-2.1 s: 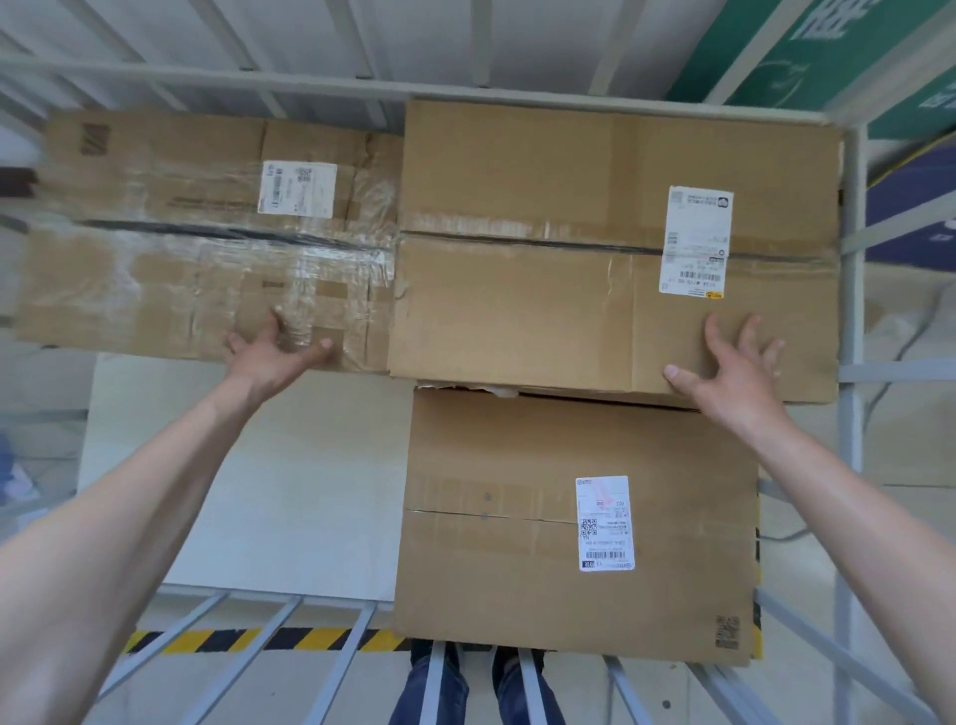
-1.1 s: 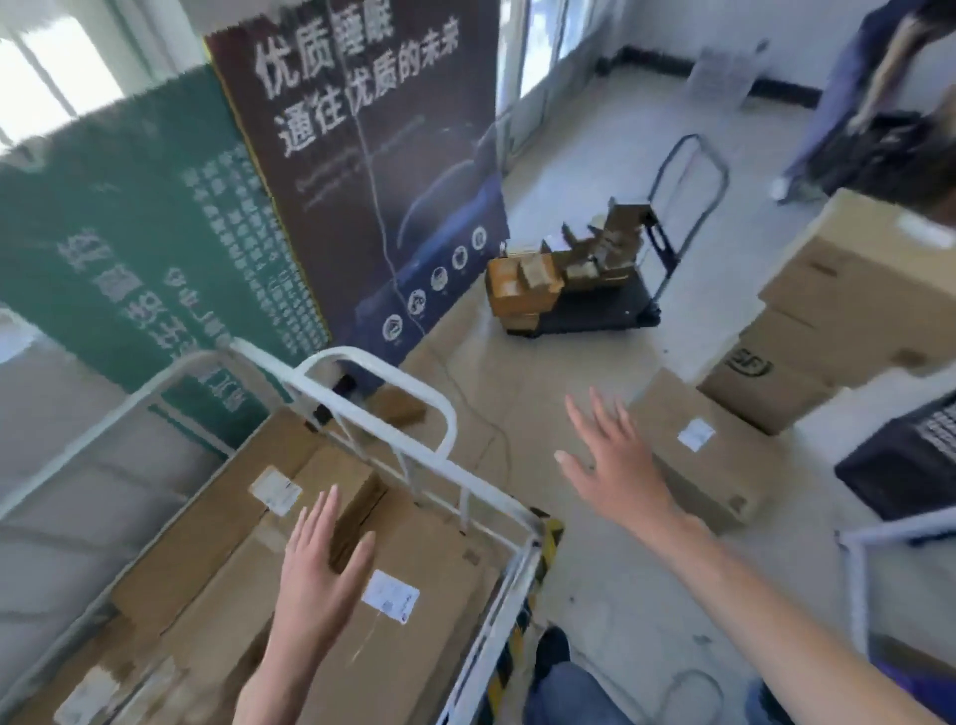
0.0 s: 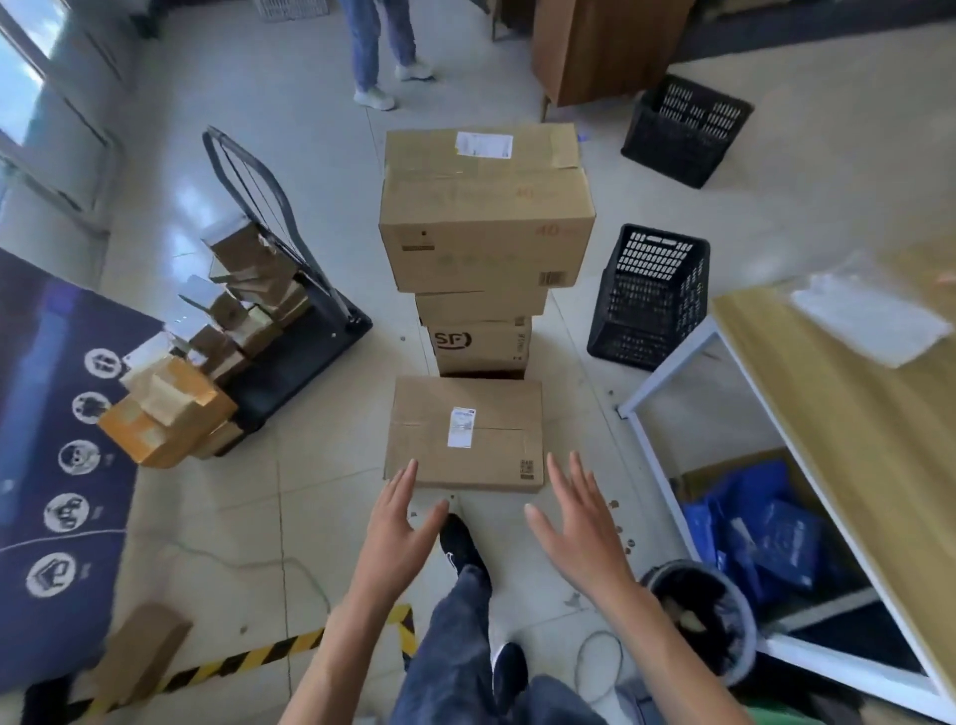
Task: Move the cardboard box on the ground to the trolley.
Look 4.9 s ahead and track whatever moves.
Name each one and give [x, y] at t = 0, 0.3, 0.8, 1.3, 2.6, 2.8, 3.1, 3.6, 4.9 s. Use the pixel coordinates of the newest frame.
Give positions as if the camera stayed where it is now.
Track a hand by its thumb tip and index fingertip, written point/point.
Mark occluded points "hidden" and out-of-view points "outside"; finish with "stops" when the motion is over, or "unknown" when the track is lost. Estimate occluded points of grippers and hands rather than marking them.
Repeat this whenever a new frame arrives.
wide flat cardboard box with label and QR code: [465, 432] [465, 432] [465, 432] [466, 440] outside outside hidden hidden outside
left hand: [446, 499]/[413, 455] [453, 421]/[433, 396] [422, 435]/[404, 444] [409, 444]/[397, 451] unknown
right hand: [528, 503]/[553, 450] [506, 422]/[524, 389] [522, 442]/[542, 430] [520, 440]/[535, 440] outside outside unknown

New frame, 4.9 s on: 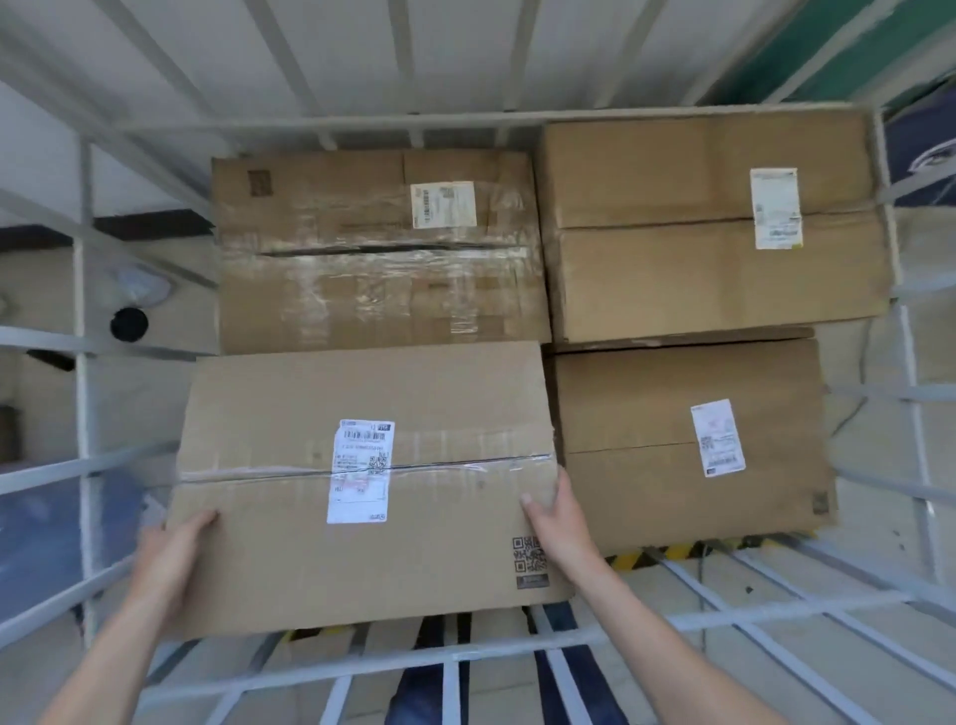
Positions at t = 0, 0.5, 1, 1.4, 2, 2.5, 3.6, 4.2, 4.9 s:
wide flat cardboard box with label and QR code: [366, 486] [405, 462] [435, 449] stops
left hand: [215, 516]/[203, 529] [301, 494]/[271, 499] [384, 524]/[374, 510] outside/[618, 679] unknown
right hand: [523, 497]/[549, 465] [531, 481]/[553, 462] [538, 515]/[543, 498] [708, 715]/[704, 621] unknown

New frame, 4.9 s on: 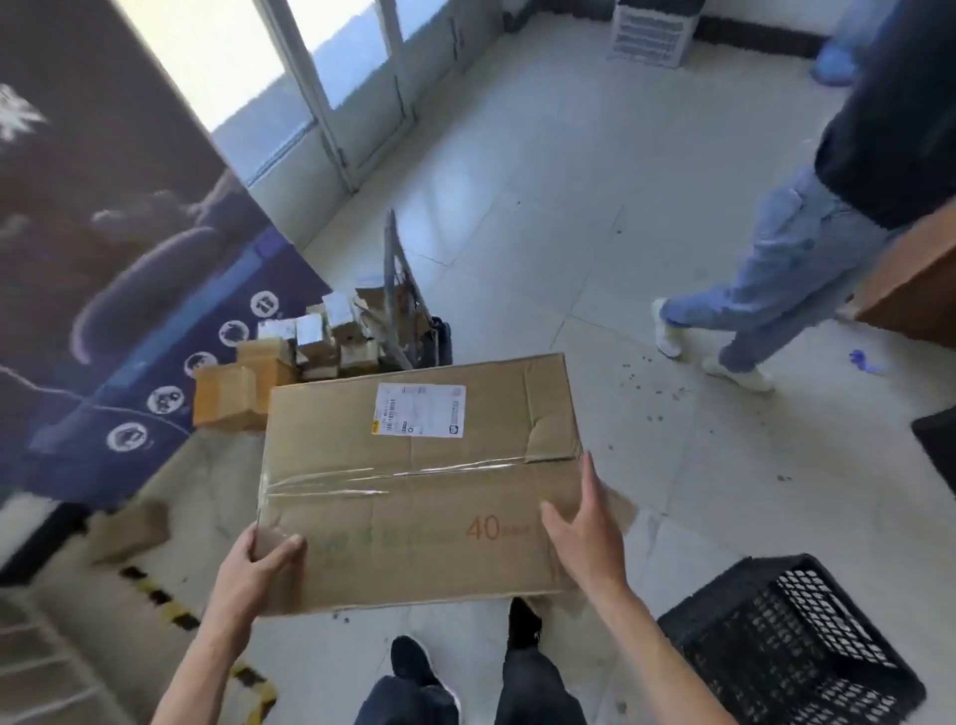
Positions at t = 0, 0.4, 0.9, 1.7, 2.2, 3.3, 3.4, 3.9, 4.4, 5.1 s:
taped cardboard box with red 40: [421, 481] [117, 682] outside outside outside outside stops
left hand: [302, 539]/[279, 529] outside outside unknown
right hand: [546, 501]/[590, 447] [230, 604]/[245, 512] outside outside outside outside outside outside outside outside

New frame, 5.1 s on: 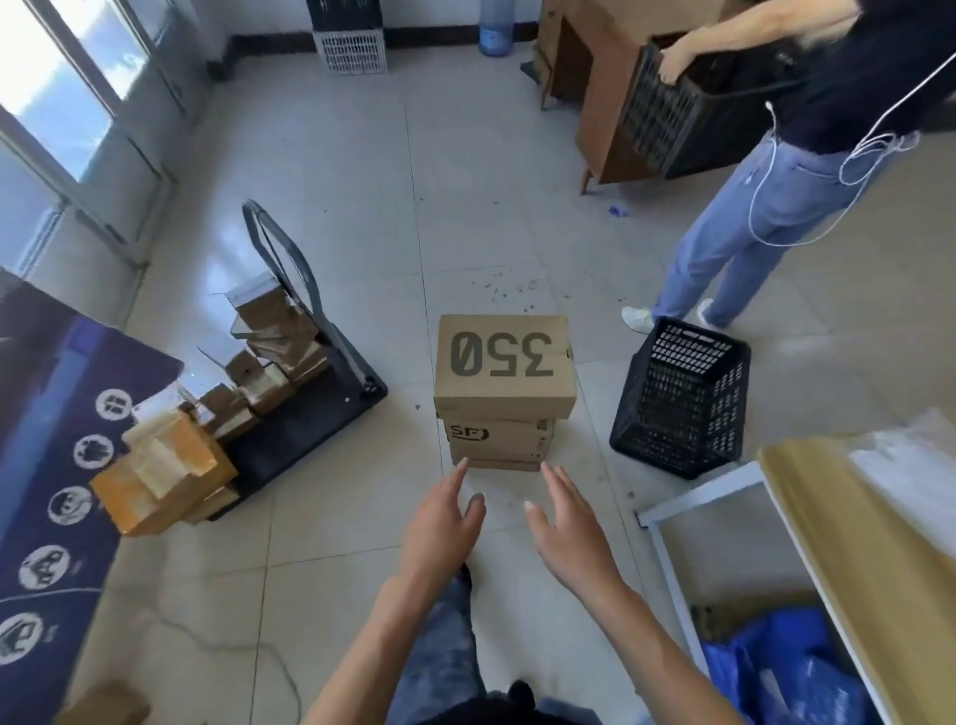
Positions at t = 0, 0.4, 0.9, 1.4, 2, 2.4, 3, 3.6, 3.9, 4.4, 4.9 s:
cardboard shoe box marked 350: [505, 363] [505, 363] [505, 364] [471, 345] [302, 628] outside outside outside outside outside outside
left hand: [479, 493]/[465, 455] [456, 382]/[443, 365] [460, 362]/[445, 364] [425, 348]/[414, 357] outside outside unknown
right hand: [530, 498]/[545, 459] [524, 375]/[540, 356] [547, 362]/[574, 345] [523, 321]/[544, 291] [345, 501]/[305, 436] outside outside unknown

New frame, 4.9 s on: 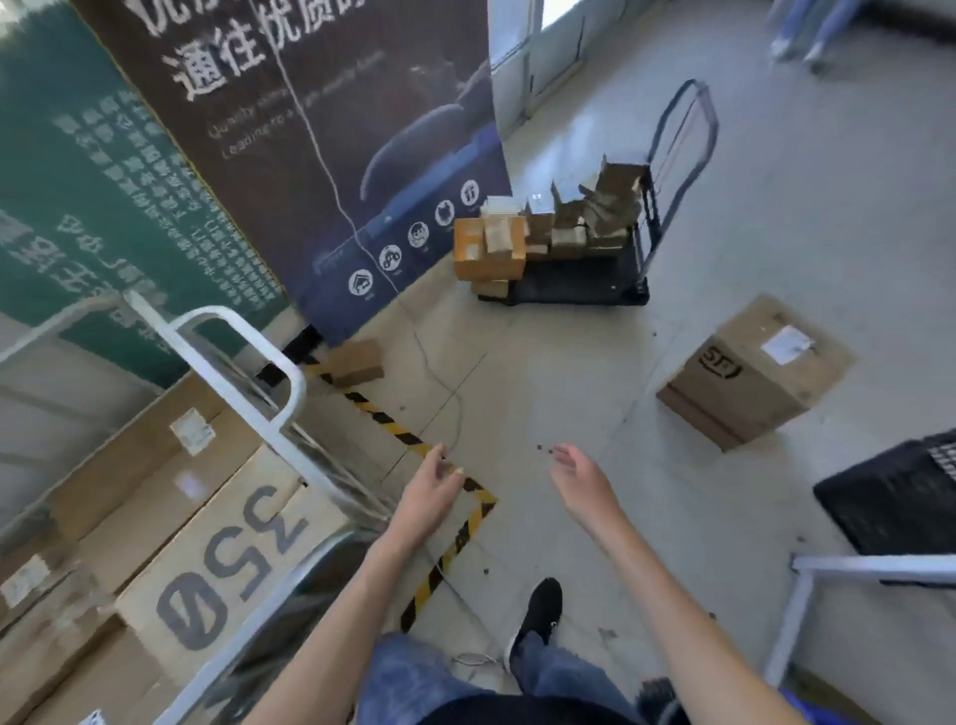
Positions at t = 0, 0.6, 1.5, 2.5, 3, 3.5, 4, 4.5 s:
SF Express cardboard box: [765, 363] [765, 363] [765, 363] [755, 338] [685, 287] [518, 374] [266, 492] [136, 541]
left hand: [464, 466]/[442, 439] [737, 423]/[723, 401] [817, 307]/[812, 300] [751, 331]/[733, 298] [694, 285]/[655, 246] [511, 384]/[443, 374] [222, 542]/[110, 571] [40, 603]/outside
right hand: [551, 465]/[552, 445] [790, 454]/[786, 441] [887, 349]/[884, 349] [818, 329]/[855, 306] [763, 252]/[779, 206] [584, 319]/[563, 263] [327, 395]/[280, 333] [178, 483]/[156, 420]

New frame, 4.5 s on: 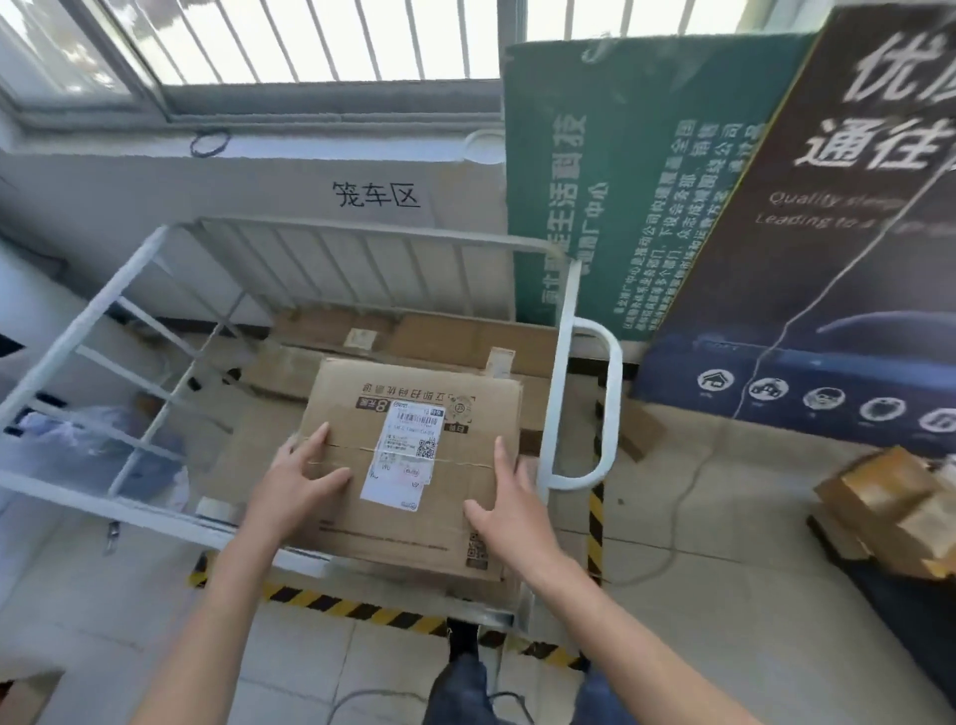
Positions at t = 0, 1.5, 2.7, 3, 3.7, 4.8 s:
SF Express cardboard box: [411, 463] hidden hidden hidden hidden [456, 571]
square cardboard box with round logo: outside outside outside outside outside [465, 638]
left hand: [348, 468]/[326, 421] outside outside outside outside outside/[197, 680]
right hand: [467, 498]/[504, 432] outside outside outside outside outside/[767, 635]

